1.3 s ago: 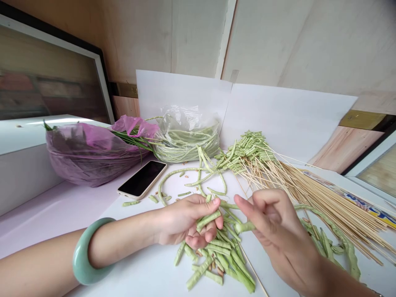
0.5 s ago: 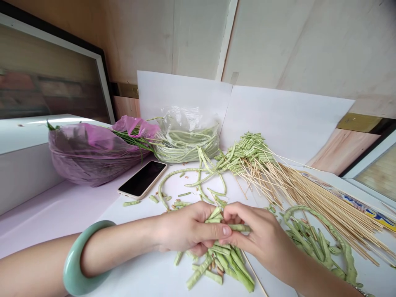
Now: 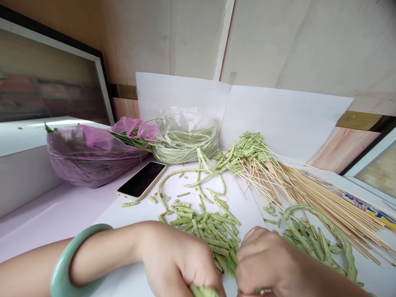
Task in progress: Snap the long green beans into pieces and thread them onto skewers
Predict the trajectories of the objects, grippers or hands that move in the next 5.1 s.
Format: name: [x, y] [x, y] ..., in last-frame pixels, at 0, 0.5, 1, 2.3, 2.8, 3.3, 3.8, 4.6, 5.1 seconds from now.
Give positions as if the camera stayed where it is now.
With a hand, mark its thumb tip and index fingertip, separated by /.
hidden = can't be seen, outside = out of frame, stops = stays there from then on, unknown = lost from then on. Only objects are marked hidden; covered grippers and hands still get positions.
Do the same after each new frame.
long green bean: [229, 219] [225, 212] [220, 233] [231, 200] [223, 229] [227, 238] [227, 233] [226, 226] [227, 230]
handful of green bean pieces: [203, 291] [204, 217] [209, 229] [202, 215] [204, 230] [213, 227] [209, 228] [203, 229] [211, 224]
right hand: [232, 290]/outside [233, 215]/[216, 214] [225, 225]/[230, 229] [236, 205]/[222, 202] [226, 226]/[229, 224] [221, 242]/[238, 261] unknown

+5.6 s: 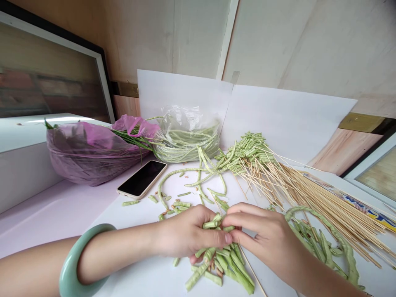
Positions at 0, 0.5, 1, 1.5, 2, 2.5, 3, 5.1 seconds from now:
long green bean: [228, 230] [228, 231] [238, 223] [235, 203] [237, 204] [236, 206] [236, 205] hidden
handful of green bean pieces: [212, 225] [215, 226] [204, 218] [197, 202] [198, 203] [200, 199] hidden hidden
left hand: [238, 245]/[224, 249] [237, 250]/[218, 249] [224, 207]/[216, 223] [202, 181]/[204, 190] [203, 182]/[205, 193] [201, 203]/[200, 203] [214, 214]/[208, 208] outside/[200, 291]
right hand: [234, 226]/[226, 237] [243, 239]/[234, 251] [237, 221]/[234, 231] [237, 204]/[230, 204] [241, 205]/[234, 208] [243, 207]/[238, 209] [242, 207]/[240, 211] [240, 272]/outside

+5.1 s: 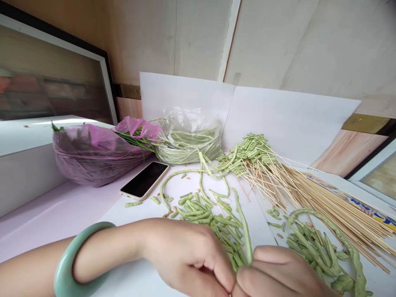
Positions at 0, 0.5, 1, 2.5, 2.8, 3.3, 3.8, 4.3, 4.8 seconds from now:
long green bean: [245, 231] [237, 211] [231, 209] [223, 219] [230, 220] [234, 224] [234, 232] [234, 240] [241, 241]
left hand: outside/[204, 294] [245, 245]/[208, 267] [249, 252]/[226, 257] [236, 230]/[218, 241] [234, 233]/[221, 247] [248, 248]/[218, 262] [256, 280]/[192, 276] [233, 228]/[224, 245] [245, 261]/[222, 262]
right hand: [244, 276]/outside [233, 252]/[234, 248] [239, 239]/[240, 256] [243, 239]/[216, 202] [243, 225]/[224, 215] [246, 242]/[240, 255] [258, 286]/[253, 296] [240, 237]/[220, 215] [239, 241]/[243, 248]

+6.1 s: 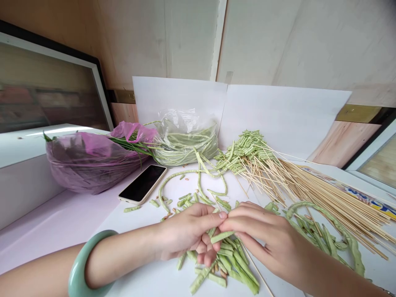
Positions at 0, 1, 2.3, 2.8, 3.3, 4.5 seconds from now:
long green bean: [223, 236] hidden [229, 228] [248, 240] [227, 222] [235, 244]
left hand: [232, 212]/[224, 231] outside/[202, 294] [245, 242]/[219, 252] [226, 225]/[208, 247] [221, 202]/[217, 228] [242, 240]/[223, 247]

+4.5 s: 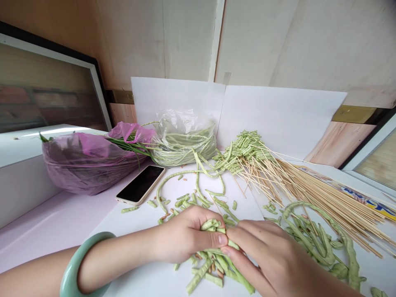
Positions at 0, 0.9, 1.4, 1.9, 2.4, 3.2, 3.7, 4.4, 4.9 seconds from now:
left hand: [238, 239]/[220, 246] [229, 252]/[223, 265] [226, 263]/[222, 266] [216, 223]/[208, 227] [209, 224]/[204, 223] [213, 223]/[207, 217] [215, 220]/[207, 214] [215, 217]/[206, 211] [212, 210]/[201, 208]
right hand: [230, 239]/[231, 257] [232, 227]/[247, 255] [238, 200]/[248, 222] [239, 185]/[247, 200] [241, 180]/[246, 196] [242, 203]/[253, 205] [255, 215]/[268, 217] [248, 204]/[247, 207] [243, 204]/[240, 208]

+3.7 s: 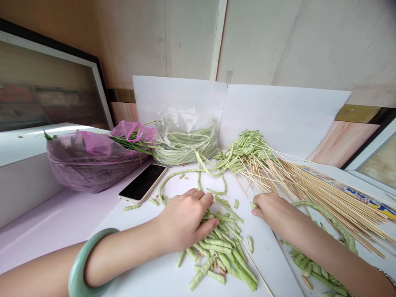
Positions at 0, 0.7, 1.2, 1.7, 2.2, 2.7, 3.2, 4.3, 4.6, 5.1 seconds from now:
left hand: [217, 218]/[209, 212] [217, 216]/[208, 209] [214, 209]/[203, 207] [214, 208]/[203, 206] [214, 209]/[204, 206] [214, 209]/[204, 207] [214, 209]/[205, 206] [188, 174]/[186, 173] [169, 172]/[173, 171] [172, 177]/[169, 171]
right hand: [257, 214]/[269, 216] [250, 203]/[249, 206] [245, 203]/[241, 207] [239, 209]/[237, 211] [238, 206]/[240, 210] [241, 201]/[247, 208] [244, 198]/[244, 206] [250, 197]/[252, 205] [246, 199]/[251, 208] [245, 200]/[252, 208]

